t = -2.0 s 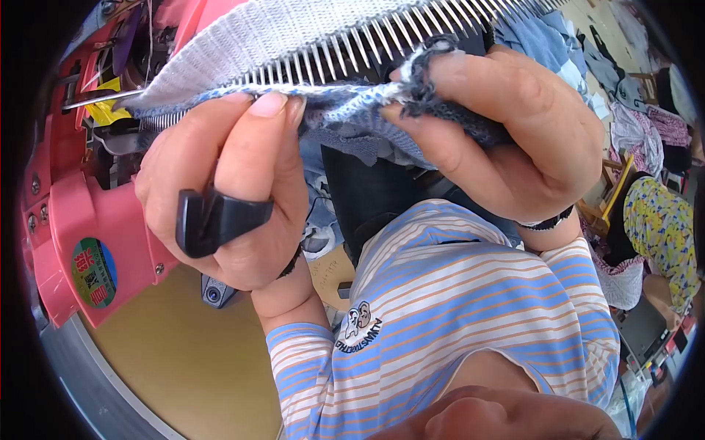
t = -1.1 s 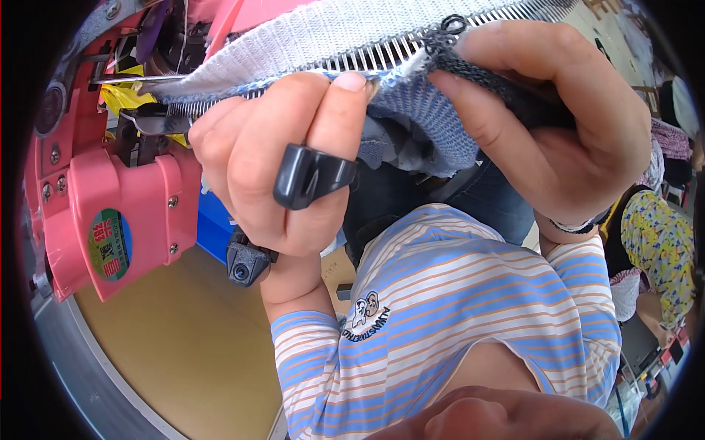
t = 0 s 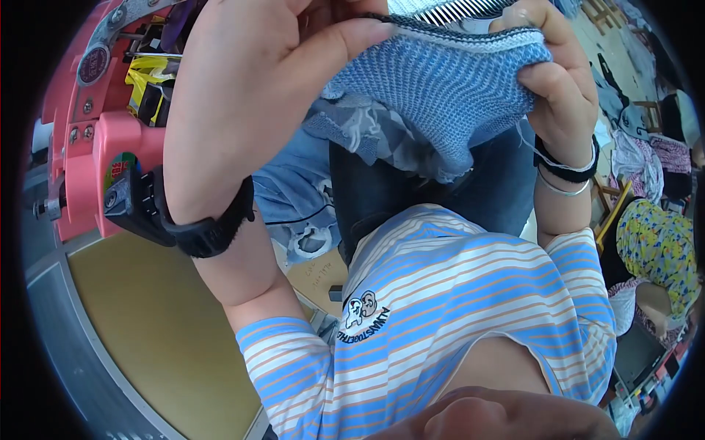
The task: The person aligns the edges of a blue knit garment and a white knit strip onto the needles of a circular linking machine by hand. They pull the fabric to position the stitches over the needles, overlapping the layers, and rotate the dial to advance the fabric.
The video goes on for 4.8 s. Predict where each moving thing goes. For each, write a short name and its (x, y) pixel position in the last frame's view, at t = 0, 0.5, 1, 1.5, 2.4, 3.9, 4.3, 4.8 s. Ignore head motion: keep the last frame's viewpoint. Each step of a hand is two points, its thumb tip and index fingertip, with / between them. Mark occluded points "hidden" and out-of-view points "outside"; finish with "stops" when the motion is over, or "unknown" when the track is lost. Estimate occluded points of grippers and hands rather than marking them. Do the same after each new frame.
blue knit garment: (435, 93) (425, 81) (402, 101) (386, 99) (402, 94) (425, 88) (403, 86) (435, 75)
left hand: (375, 29)/(366, 10) (388, 17)/(367, 11) (388, 49)/(376, 37) (349, 45)/(339, 33) (349, 44)/(340, 24) (373, 18)/outside (405, 40)/outside (368, 32)/outside
right hand: (533, 87)/(510, 45) (463, 72)/(439, 28) (395, 78)/(390, 45) (418, 89)/(424, 48) (452, 69)/(453, 45) (457, 64)/(487, 41) (470, 72)/(478, 54) (507, 78)/(506, 52)

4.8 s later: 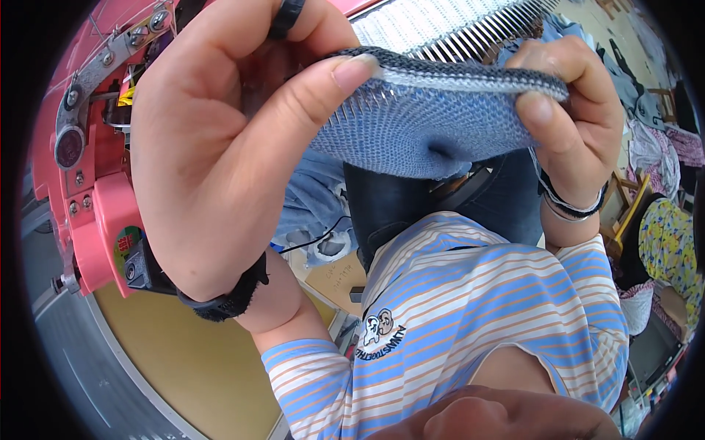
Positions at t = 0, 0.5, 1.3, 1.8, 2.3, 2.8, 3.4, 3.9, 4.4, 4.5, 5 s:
blue knit garment: (424, 121) (395, 128) (390, 127) (396, 126) (398, 127) (430, 122) (431, 117) (429, 144) (421, 135) (432, 116) (445, 117)
left hand: (332, 78)/(330, 5) (335, 63)/(353, 12) (335, 59)/(344, 10) (340, 58)/(351, 6) (317, 101)/(314, 27) (355, 100)/(336, 88) (392, 126)/(402, 138) (397, 161)/(389, 201) (379, 145)/(359, 125) (371, 121)/(346, 93) (363, 91)/(350, 75)
right hand: (518, 110)/(517, 72) (468, 106)/(442, 55) (433, 136)/(395, 65) (448, 120)/(395, 61) (449, 111)/(439, 61) (514, 76)/(476, 49) (467, 146)/(469, 121) (478, 169)/(483, 172) (508, 168)/(494, 111) (519, 152)/(495, 101) (543, 102)/(517, 57)

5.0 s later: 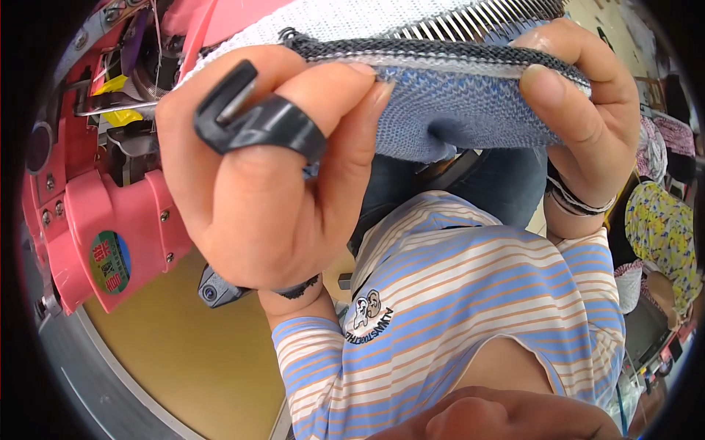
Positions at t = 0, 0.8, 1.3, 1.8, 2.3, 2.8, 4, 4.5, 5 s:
blue knit garment: (446, 104) (459, 102) (451, 98) (457, 107) (401, 129) (389, 119) (346, 117) (393, 115) (365, 120)
left hand: (355, 75)/(342, 58) (380, 81)/(376, 74) (386, 77)/(389, 69) (394, 55)/(403, 17) (368, 48)/outside (349, 44)/outside (265, 150)/(230, 162) (335, 124)/(285, 110) (278, 116)/(236, 102)
right hand: (549, 93)/(523, 44) (524, 70)/(533, 48) (493, 88)/(508, 57) (482, 113)/(497, 72) (416, 99)/(413, 43) (419, 110)/(423, 58) (414, 102)/(408, 55) (427, 83)/(416, 35) (442, 98)/(437, 54)

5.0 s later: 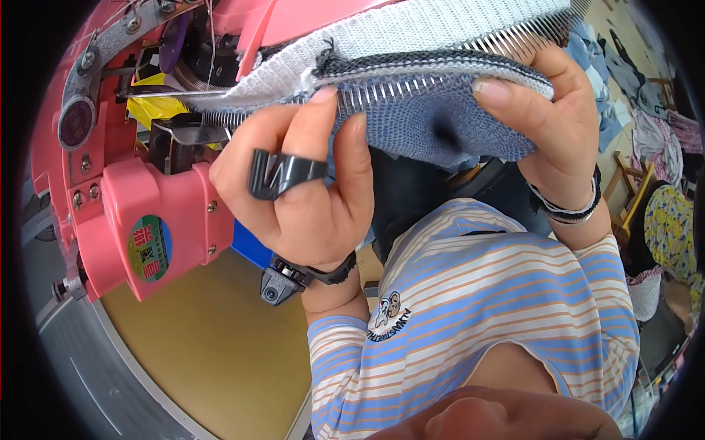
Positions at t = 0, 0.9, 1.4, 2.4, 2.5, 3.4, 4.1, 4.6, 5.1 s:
blue knit garment: (430, 115) (421, 133) (442, 132) (475, 118) (478, 118) (480, 126) (478, 119) (456, 76) (462, 101)
left hand: (350, 108)/(318, 89) (366, 107)/(347, 111) (395, 113)/(385, 109) (430, 90)/(428, 86) (434, 95)/(429, 89) (437, 95)/(440, 100) (448, 124)/(448, 120) (422, 80)/(447, 66) (415, 94)/(443, 81)
right hand: (490, 100)/(482, 63) (481, 140)/(499, 109) (486, 137)/(506, 103) (486, 100)/(510, 77) (490, 99)/(517, 79) (497, 99)/(520, 90) (471, 156)/(470, 112) (463, 101)/(464, 71) (478, 111)/(498, 79)

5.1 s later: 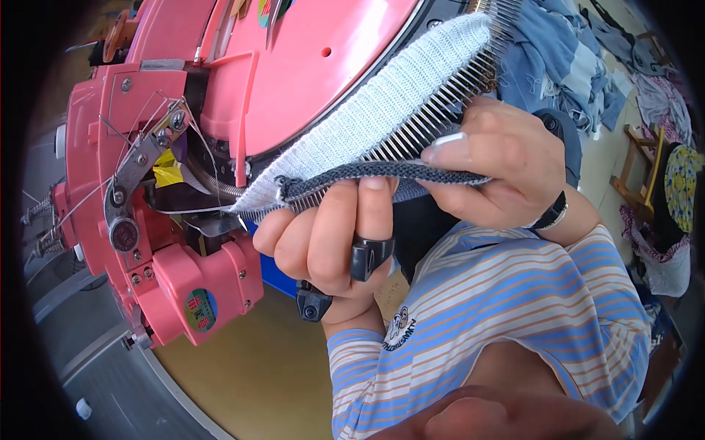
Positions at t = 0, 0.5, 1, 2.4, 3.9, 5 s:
blue knit garment: (408, 176) (336, 211) (361, 235) (366, 232) (370, 234) (408, 172)
circular needle dial: (446, 104) (446, 104) (446, 104) (446, 104) (446, 104) (481, 88)
left hand: (369, 175)/(382, 167) (372, 195)/(374, 172) (388, 220)/(369, 212) (367, 215)/(368, 218) (369, 227)/(362, 219) (288, 203)/(279, 201)
right hand: (432, 173)/(431, 152) (415, 196)/(415, 197) (426, 214)/(422, 210) (429, 210)/(415, 204) (419, 227)/(430, 225) (467, 120)/(439, 90)

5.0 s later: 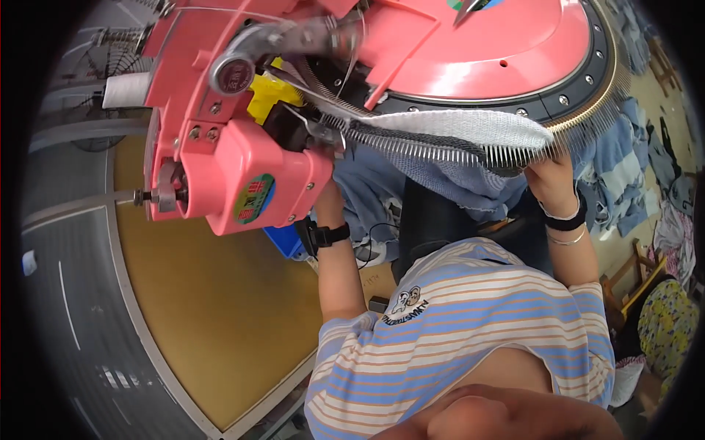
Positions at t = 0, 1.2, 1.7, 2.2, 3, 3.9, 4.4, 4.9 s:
blue knit garment: (452, 176) (434, 164) (503, 188) (503, 198) stops
white knit strip: (457, 125) (469, 136) (522, 143) (544, 185) (527, 203) (528, 169) (529, 174) (532, 174)
left hand: (329, 153)/(322, 147) (347, 172)/(345, 145) (490, 188)/(508, 169) (492, 139)/(504, 122) (491, 145)/(502, 128) (498, 140)/(509, 125) (493, 142)/(508, 128) (492, 144)/(511, 131)
right hand: (524, 157)/(514, 126) (502, 159)/(491, 117) (535, 161)/(533, 148) (555, 198)/(563, 175) (507, 237)/(544, 256) (497, 180)/(504, 157) (503, 187)/(518, 165) (505, 187)/(522, 170)

